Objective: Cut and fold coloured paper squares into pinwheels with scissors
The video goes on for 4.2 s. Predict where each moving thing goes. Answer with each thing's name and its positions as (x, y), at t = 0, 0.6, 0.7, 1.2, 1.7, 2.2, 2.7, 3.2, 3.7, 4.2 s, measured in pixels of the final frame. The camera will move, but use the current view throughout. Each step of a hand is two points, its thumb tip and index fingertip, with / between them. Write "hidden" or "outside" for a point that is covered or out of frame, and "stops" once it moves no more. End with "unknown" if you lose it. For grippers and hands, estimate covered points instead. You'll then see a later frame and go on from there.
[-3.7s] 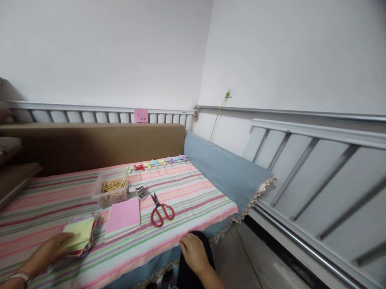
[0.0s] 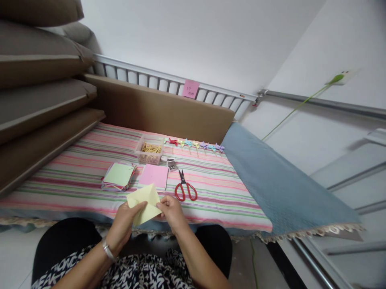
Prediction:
yellow paper square: (144, 204) (135, 199) (132, 196) (136, 204) (131, 201) (135, 196) (134, 200) (136, 204) stops
red-handled scissors: (184, 185) (184, 185) (183, 184) (183, 185) (188, 193) (173, 244) (170, 238) stops
left hand: (147, 202)/(148, 196) (138, 197)/(138, 192) (135, 194)/(134, 189) (138, 202)/(140, 198) (132, 201)/(136, 195) (136, 195)/(141, 190) (135, 200)/(141, 193) (137, 202)/(143, 196) stops
right hand: (156, 203)/(160, 205) (173, 191)/(171, 194) (184, 190)/(182, 186) (181, 189)/(185, 186) (185, 194)/(186, 192) (168, 273)/(165, 243) (161, 248)/(160, 241) (158, 247)/(157, 238) stops

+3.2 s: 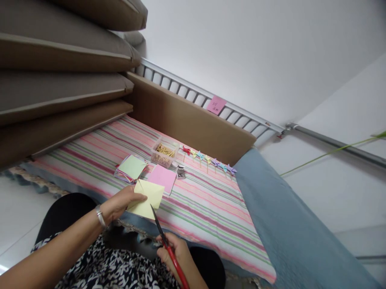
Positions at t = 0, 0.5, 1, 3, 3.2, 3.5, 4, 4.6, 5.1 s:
red-handled scissors: (166, 242) (167, 243) (168, 243) (171, 218) (173, 234) (169, 244) stops
right hand: (156, 250)/(156, 240) (155, 249)/(156, 241) (156, 248)/(157, 242) (160, 216)/(165, 204) (162, 235)/(162, 224) (159, 248)/(159, 244) (158, 251)/(157, 249) stops

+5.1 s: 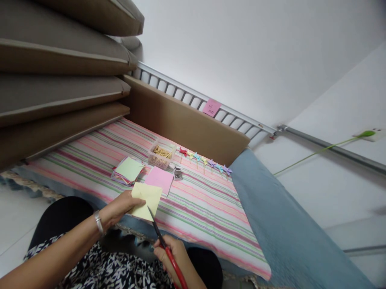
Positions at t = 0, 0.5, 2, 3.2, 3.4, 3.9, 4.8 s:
red-handled scissors: (164, 245) (165, 246) (170, 224) (167, 245) stops
left hand: (150, 202)/(154, 197) (146, 198)/(148, 193) (146, 199)/(147, 196) (145, 198)/(144, 194) (146, 199)/(146, 195) (147, 202)/(149, 197) (146, 204)/(149, 198)
right hand: (155, 248)/(154, 249) (161, 256)/(157, 248) (159, 226)/(161, 213) (160, 248)/(157, 253) (161, 250)/(158, 254) (156, 246)/(156, 249) (156, 246)/(156, 251)

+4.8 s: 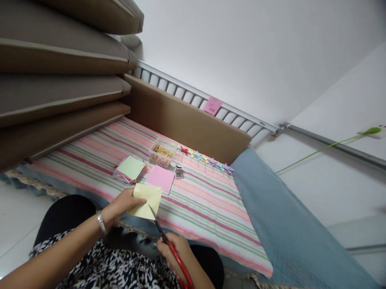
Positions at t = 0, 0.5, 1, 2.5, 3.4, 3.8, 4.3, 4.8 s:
red-handled scissors: (167, 242) (167, 243) (182, 240) (167, 240) (166, 244) (165, 241) (166, 241) (185, 233)
right hand: (158, 243)/(158, 248) (158, 246)/(158, 250) (177, 247)/(173, 235) (157, 243)/(157, 236) (154, 245)/(155, 245) (155, 241)/(154, 243) (155, 243)/(154, 245) (178, 241)/(176, 221)

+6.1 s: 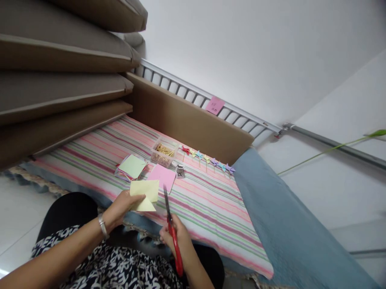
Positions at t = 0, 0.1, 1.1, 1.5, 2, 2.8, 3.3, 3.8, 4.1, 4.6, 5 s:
yellow paper square: (145, 195) (145, 196) (151, 201) (150, 201) (150, 202) (143, 191) (149, 192) (154, 190) (168, 185) (149, 193) (150, 192)
red-handled scissors: (171, 225) (169, 238) (171, 246) (171, 245) (170, 246) (197, 198) (196, 195) stops
left hand: (147, 196)/(149, 193) (148, 196)/(150, 192) (153, 203)/(157, 197) (152, 203)/(156, 197) (153, 202)/(156, 198) (145, 193)/(148, 189) (151, 193)/(154, 190) (147, 192)/(151, 192) (151, 198)/(152, 192) (150, 196)/(152, 193) (150, 194)/(152, 186)
right hand: (161, 228)/(163, 216) (160, 243)/(160, 232) (159, 249)/(159, 248) (160, 247)/(159, 249) (160, 251)/(159, 249) (194, 202)/(199, 194) (168, 195)/(164, 195) (161, 195)/(160, 199) (167, 196)/(164, 198) (155, 211)/(149, 205) (160, 213)/(157, 204)

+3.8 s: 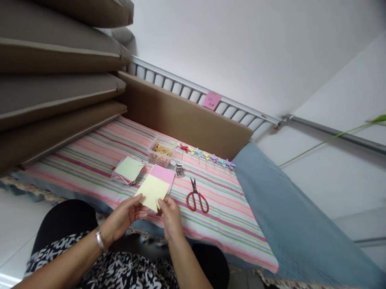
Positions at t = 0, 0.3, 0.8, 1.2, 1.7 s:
yellow paper square: (152, 193) (166, 187) (146, 197) (148, 195) (149, 193)
left hand: (144, 196)/(149, 195) (148, 203)/(150, 196) (147, 200)/(150, 196) (147, 197)/(149, 189) (149, 195)/(153, 189)
right hand: (159, 198)/(159, 202) (165, 199)/(163, 200) (153, 215)/(147, 209) (159, 217)/(155, 208) (162, 210)/(159, 211)

